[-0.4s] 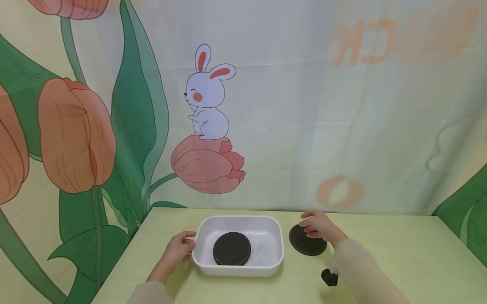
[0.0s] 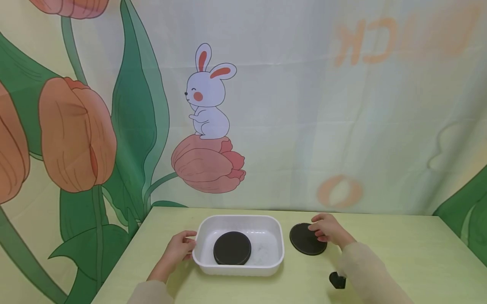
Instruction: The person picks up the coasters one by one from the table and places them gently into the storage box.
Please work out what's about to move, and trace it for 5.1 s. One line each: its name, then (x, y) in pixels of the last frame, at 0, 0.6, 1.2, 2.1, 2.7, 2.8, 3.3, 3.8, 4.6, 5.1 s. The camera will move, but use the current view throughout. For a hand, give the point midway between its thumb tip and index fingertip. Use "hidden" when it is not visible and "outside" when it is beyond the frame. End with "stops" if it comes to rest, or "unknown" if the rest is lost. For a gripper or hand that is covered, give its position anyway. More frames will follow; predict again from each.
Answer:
round black coaster: (308, 239) (308, 239) (308, 239) (311, 255) (311, 255) (311, 255) (311, 247) (298, 236) (266, 241) (247, 242)
right hand: (305, 219) (311, 223) (312, 229) (316, 240) (318, 236) (318, 235) (319, 228) (308, 220) (278, 223) (261, 225)

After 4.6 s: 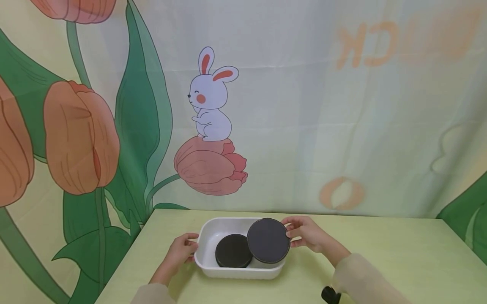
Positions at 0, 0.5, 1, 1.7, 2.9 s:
round black coaster: (269, 241) (250, 243) (238, 244) (235, 248) (234, 250)
right hand: (280, 224) (263, 226) (253, 229) (249, 234) (255, 232)

